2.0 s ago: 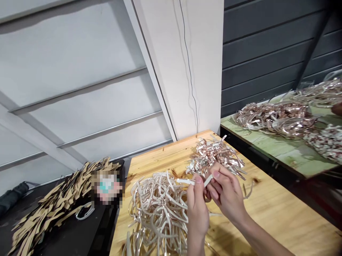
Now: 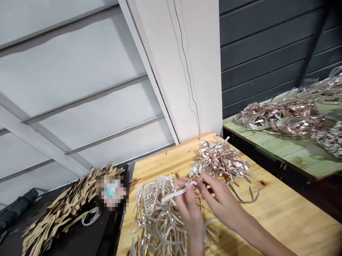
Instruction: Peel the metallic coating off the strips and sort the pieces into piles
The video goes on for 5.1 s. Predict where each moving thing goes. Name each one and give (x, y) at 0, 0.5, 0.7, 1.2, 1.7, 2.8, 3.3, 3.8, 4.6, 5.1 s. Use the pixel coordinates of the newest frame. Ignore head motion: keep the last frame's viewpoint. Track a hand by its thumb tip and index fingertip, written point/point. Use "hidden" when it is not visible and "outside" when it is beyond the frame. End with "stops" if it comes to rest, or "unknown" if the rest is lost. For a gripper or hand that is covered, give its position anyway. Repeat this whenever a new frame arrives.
white and rose-gold strip: (185, 189) (188, 188) (191, 187) (203, 189) (192, 192) (196, 189) (198, 185) (195, 184) (173, 186) hidden
left hand: (189, 184)/(194, 188) (191, 181)/(197, 188) (190, 181)/(198, 191) (189, 180)/(193, 198) (178, 186)/(189, 198) (195, 187)/(203, 197) (189, 184)/(199, 198) (184, 186)/(197, 184) (164, 175)/(165, 184) (159, 183)/(171, 191)
right hand: (196, 182)/(202, 195) (198, 180)/(203, 194) (200, 177)/(205, 192) (210, 172)/(221, 185) (193, 186)/(203, 189) (203, 179)/(208, 196) (210, 168)/(218, 185) (214, 167)/(214, 179) (203, 243)/(214, 251) unknown

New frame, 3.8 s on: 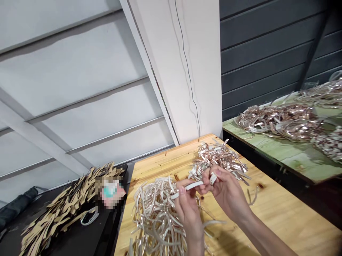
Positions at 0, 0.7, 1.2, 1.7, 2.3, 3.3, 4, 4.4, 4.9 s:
white and rose-gold strip: (192, 186) (171, 187) hidden hidden hidden hidden hidden hidden hidden
left hand: (182, 187)/(194, 185) (163, 176)/(163, 185) (158, 184)/(169, 192) (229, 185)/(239, 197) (234, 191)/(240, 201) (230, 186)/(238, 198) (230, 187)/(239, 198) (230, 186)/(238, 198) (226, 185)/(235, 195)
right hand: (210, 169)/(211, 181) (198, 243)/(209, 251) unknown

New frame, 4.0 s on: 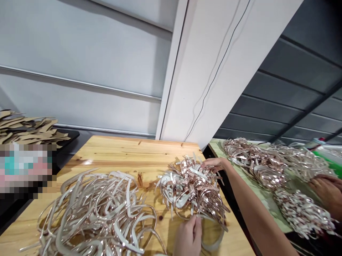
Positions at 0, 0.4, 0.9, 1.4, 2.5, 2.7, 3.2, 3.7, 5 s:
left hand: (197, 218)/(201, 232) (198, 217)/(200, 233) (195, 214)/(198, 227) (195, 214)/(198, 227) (198, 215)/(199, 228) (198, 214)/(200, 228) (197, 214)/(202, 221) (180, 217)/(177, 206) (187, 214)/(187, 204)
right hand: (199, 167)/(199, 168) (197, 174)/(196, 174) (191, 160)/(190, 159) (190, 149)/(189, 147) unknown

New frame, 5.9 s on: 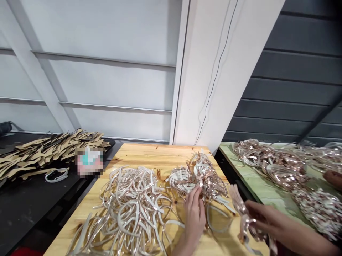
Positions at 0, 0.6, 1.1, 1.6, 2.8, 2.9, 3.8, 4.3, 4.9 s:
small bunch of rose-gold strips: (216, 202) outside outside outside outside stops
left hand: (199, 201)/(202, 188) (199, 208)/(202, 215) (171, 212)/(171, 206) (172, 214)/(174, 205) (170, 205)/(171, 197) (175, 208)/(179, 203) outside unknown

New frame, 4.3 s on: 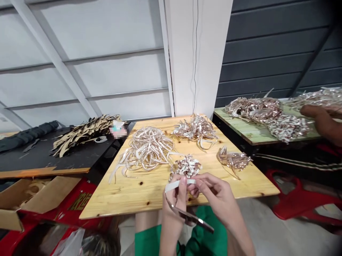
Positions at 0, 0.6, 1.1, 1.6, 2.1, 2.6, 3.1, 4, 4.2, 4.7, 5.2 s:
white and rose-gold strip: (174, 186) (172, 189) (154, 188) (144, 189) (142, 185) (153, 184) (158, 188) (155, 185) (157, 183) (159, 180) (158, 180)
left hand: (187, 176)/(190, 187) (178, 182)/(182, 187) (164, 180)/(168, 181) (150, 183)/(151, 179) (151, 178)/(154, 183) (155, 184)/(159, 194) (153, 183)/(160, 193) (153, 189)/(157, 194) unknown
right hand: (195, 178)/(190, 183) (186, 185)/(185, 186) unknown

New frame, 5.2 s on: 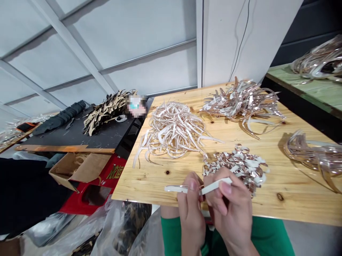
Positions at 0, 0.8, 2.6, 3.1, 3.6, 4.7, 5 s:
white and rose-gold strip: (200, 191) (205, 185) (166, 223) (158, 231) outside (180, 189) (167, 186)
right hand: (217, 176)/(218, 198) (242, 179)/(244, 205) (178, 213)/(185, 235) (172, 238)/(185, 252) (174, 247)/outside (203, 170)/(203, 180) (182, 177)/(191, 179)

